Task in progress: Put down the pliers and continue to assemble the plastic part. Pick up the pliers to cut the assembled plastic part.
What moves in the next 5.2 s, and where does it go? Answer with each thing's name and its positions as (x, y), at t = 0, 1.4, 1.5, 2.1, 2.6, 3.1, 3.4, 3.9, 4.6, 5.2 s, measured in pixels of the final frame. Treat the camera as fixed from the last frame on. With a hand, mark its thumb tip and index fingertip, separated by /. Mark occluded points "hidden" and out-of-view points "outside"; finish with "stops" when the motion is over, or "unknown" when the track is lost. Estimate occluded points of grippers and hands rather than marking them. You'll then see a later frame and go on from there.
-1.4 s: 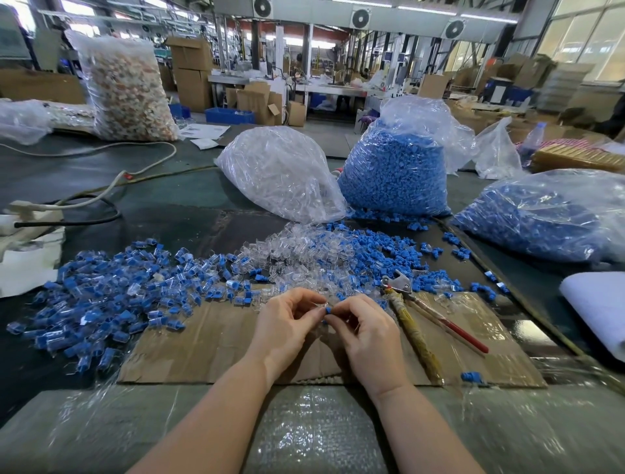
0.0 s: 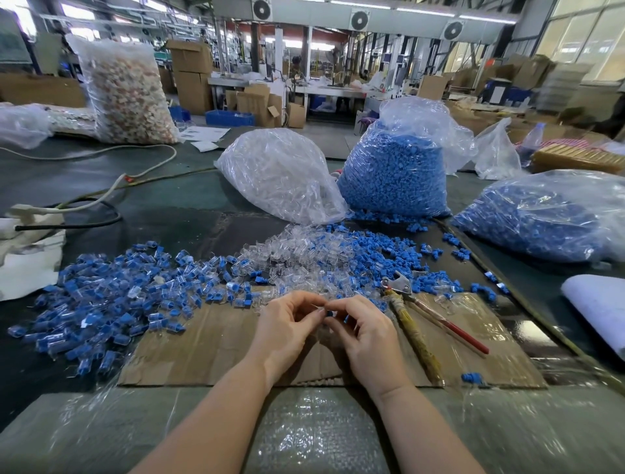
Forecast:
pliers with yellow and red handles: (418, 322) (348, 307) (347, 310) (346, 311) (349, 312) (349, 313) (384, 304) (402, 313) (410, 314) (410, 314)
small blue and clear plastic part: (327, 311) (311, 274) (310, 276) (308, 276) (310, 278) (310, 279) hidden hidden hidden hidden
left hand: (323, 312)/(330, 305) (307, 275)/(308, 270) (305, 277)/(306, 272) (301, 276)/(302, 273) (305, 278)/(307, 274) (304, 279)/(307, 275) (249, 274)/(253, 271) (273, 285)/(276, 274) (313, 300)/(316, 293) (320, 298)/(323, 283)
right hand: (325, 317)/(323, 308) (337, 318)/(343, 330) (340, 335)/(338, 331) (347, 332)/(338, 328) (351, 332)/(342, 331) (344, 329)/(344, 336) (376, 321)/(373, 294) (387, 316)/(412, 288) (375, 301)/(373, 291) (340, 288)/(338, 286)

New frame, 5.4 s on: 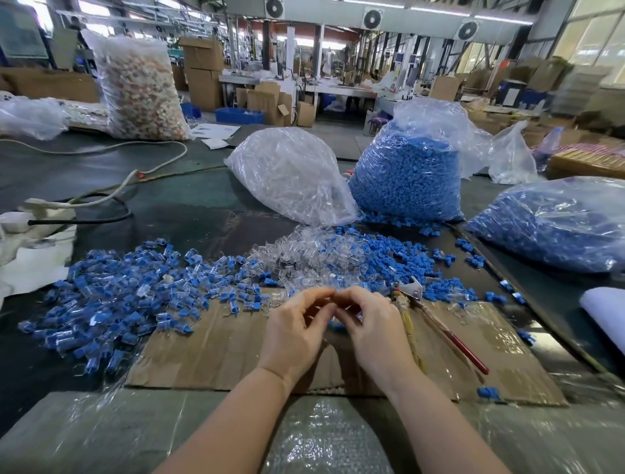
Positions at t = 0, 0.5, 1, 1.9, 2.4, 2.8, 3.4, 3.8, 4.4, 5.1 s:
pliers with yellow and red handles: (425, 324) (425, 324) (425, 324) (425, 324) (425, 324) (425, 324) (425, 324) (415, 319) (373, 312) (375, 308)
left hand: (333, 306)/(339, 289) (338, 318)/(335, 307) (334, 320)/(334, 312) (330, 311)/(334, 310) (326, 308)/(335, 306) (328, 311)/(336, 308) (334, 314)/(336, 311) (331, 315)/(334, 311) (326, 311)/(328, 308) (324, 302)/(326, 299)
right hand: (332, 306)/(327, 298) (357, 301)/(360, 300) (356, 309)/(359, 303) (341, 319)/(346, 324) (333, 322)/(333, 308) (334, 321)/(331, 306) (367, 303)/(370, 289) (397, 328)/(432, 307) (437, 315)/(429, 316) (434, 322)/(425, 317)

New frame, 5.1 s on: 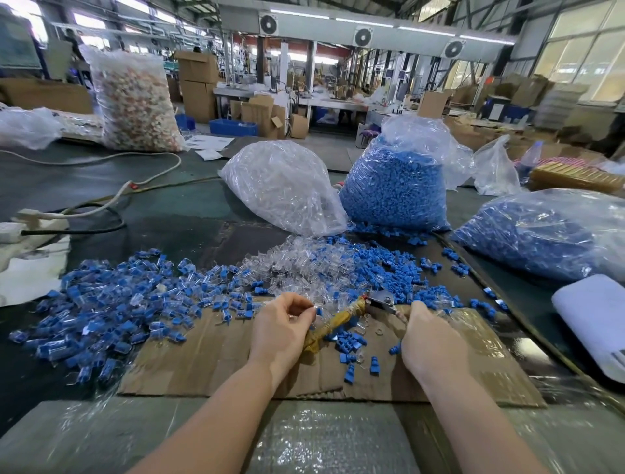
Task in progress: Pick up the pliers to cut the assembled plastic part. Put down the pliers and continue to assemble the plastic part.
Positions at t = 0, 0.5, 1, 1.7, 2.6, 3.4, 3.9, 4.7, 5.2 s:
pliers with yellow and red handles: (363, 313) (383, 289) (385, 298) (378, 307) (347, 317) (346, 316) (382, 307) (407, 324) (419, 327)
small blue and clear plastic part: (317, 311) (352, 301) (396, 289) (316, 287) (306, 285) (308, 287) hidden hidden hidden
left hand: (314, 308)/(317, 305) (359, 283)/(365, 281) (391, 290)/(393, 289) (310, 288)/(311, 283) (301, 286)/(301, 282) (302, 291)/(304, 285) (241, 281)/(246, 277) (405, 382)/(408, 358) (359, 327)/(360, 316)
right hand: (420, 326)/(411, 322) (362, 273)/(368, 299) (364, 280)/(371, 297) (381, 315)/(353, 307) (350, 348)/(341, 337) (341, 338)/(346, 335) (371, 321)/(377, 318) (391, 301)/(395, 281) (382, 316)/(368, 308)

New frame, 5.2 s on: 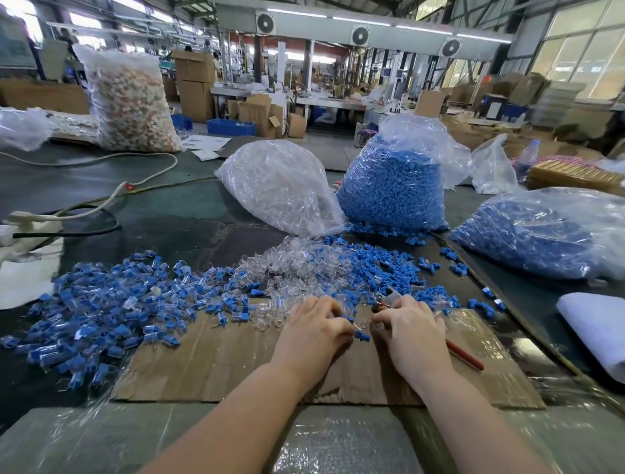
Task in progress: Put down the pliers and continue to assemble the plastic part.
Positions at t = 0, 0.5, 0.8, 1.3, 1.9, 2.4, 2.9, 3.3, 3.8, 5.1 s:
small blue and clear plastic part: hidden hidden hidden hidden hidden hidden hidden (314, 314) (318, 319) (324, 323)
left hand: (357, 329)/(358, 317) (348, 307)/(354, 293) (323, 310)/(328, 305) (354, 349)/(354, 330) (337, 314)/(344, 307) (366, 347)/(370, 335) (292, 317)/(291, 319) (318, 316)/(322, 304) (322, 318)/(325, 310) (324, 325)/(330, 318)
right hand: (380, 318)/(365, 309) (345, 302)/(338, 298) (377, 322)/(362, 312) (382, 316)/(366, 308) (337, 318)/(333, 313) (358, 306)/(352, 296) (344, 312)/(339, 309) (343, 317)/(342, 315) (334, 322)/(336, 324) (325, 332)/(319, 317)

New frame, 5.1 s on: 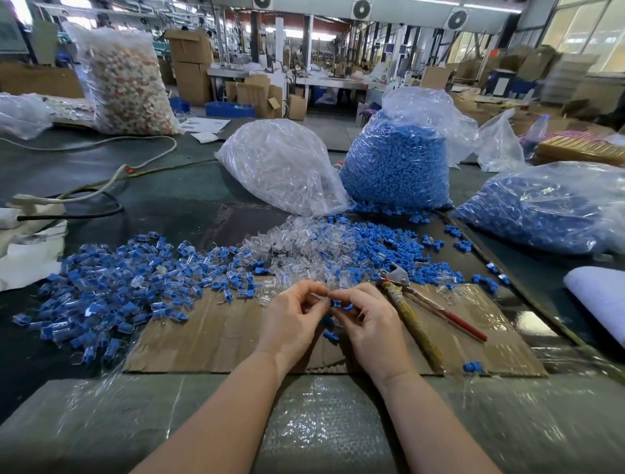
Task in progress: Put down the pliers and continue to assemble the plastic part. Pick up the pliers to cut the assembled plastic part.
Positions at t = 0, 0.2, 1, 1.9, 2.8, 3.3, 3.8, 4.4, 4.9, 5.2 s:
pliers with yellow and red handles: (416, 312) (416, 312) (407, 304) (348, 294) (353, 297) (359, 286) (404, 303) (413, 305) stops
small blue and clear plastic part: (329, 299) (330, 297) (315, 288) (314, 267) (314, 271) hidden hidden hidden hidden hidden
left hand: (329, 301)/(334, 294) (327, 299)/(331, 294) (311, 290)/(313, 282) (309, 268)/(309, 265) (309, 268)/(310, 269) (291, 264)/(291, 263) (226, 263)/(221, 246) (342, 329)/(344, 322) (338, 288)/(339, 285) (338, 295)/(339, 285)
right hand: (330, 308)/(323, 294) (331, 307)/(327, 294) (392, 296)/(423, 292) (352, 312)/(356, 316) (346, 307)/(345, 311) (347, 301)/(347, 308) (385, 302)/(404, 278) (368, 286)/(359, 280) (341, 284)/(335, 287) (336, 281)/(330, 290)

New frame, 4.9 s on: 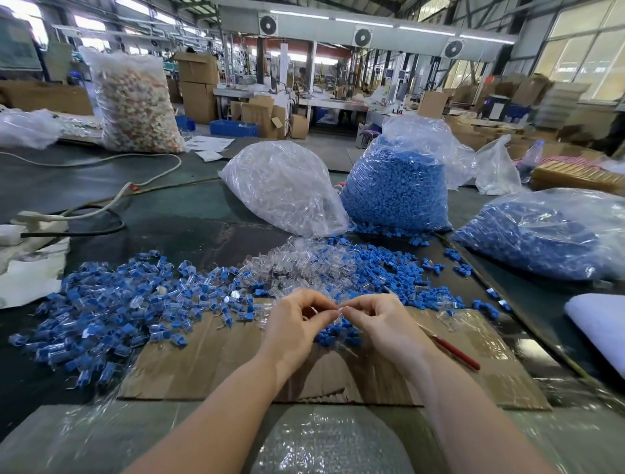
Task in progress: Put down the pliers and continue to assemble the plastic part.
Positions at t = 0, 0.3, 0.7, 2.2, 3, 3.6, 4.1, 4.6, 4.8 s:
pliers with yellow and red handles: (420, 332) (420, 332) (420, 332) (420, 332) (420, 332) (420, 332) (420, 332) (420, 332) (401, 334)
left hand: (338, 313)/(339, 310) (338, 320)/(339, 310) (316, 323)/(317, 323) (323, 322)/(328, 319) (319, 322)/(324, 319) (326, 329)/(334, 323) (329, 330)/(335, 325) (321, 321)/(323, 317) (319, 319)/(320, 313)
right hand: (340, 308)/(334, 312) (336, 306)/(329, 315) (347, 332)/(351, 328) (331, 333)/(338, 343) (328, 333)/(334, 332) (328, 334)/(329, 324) (330, 334)/(330, 327) (383, 314)/(408, 294) (385, 333)/(423, 314)

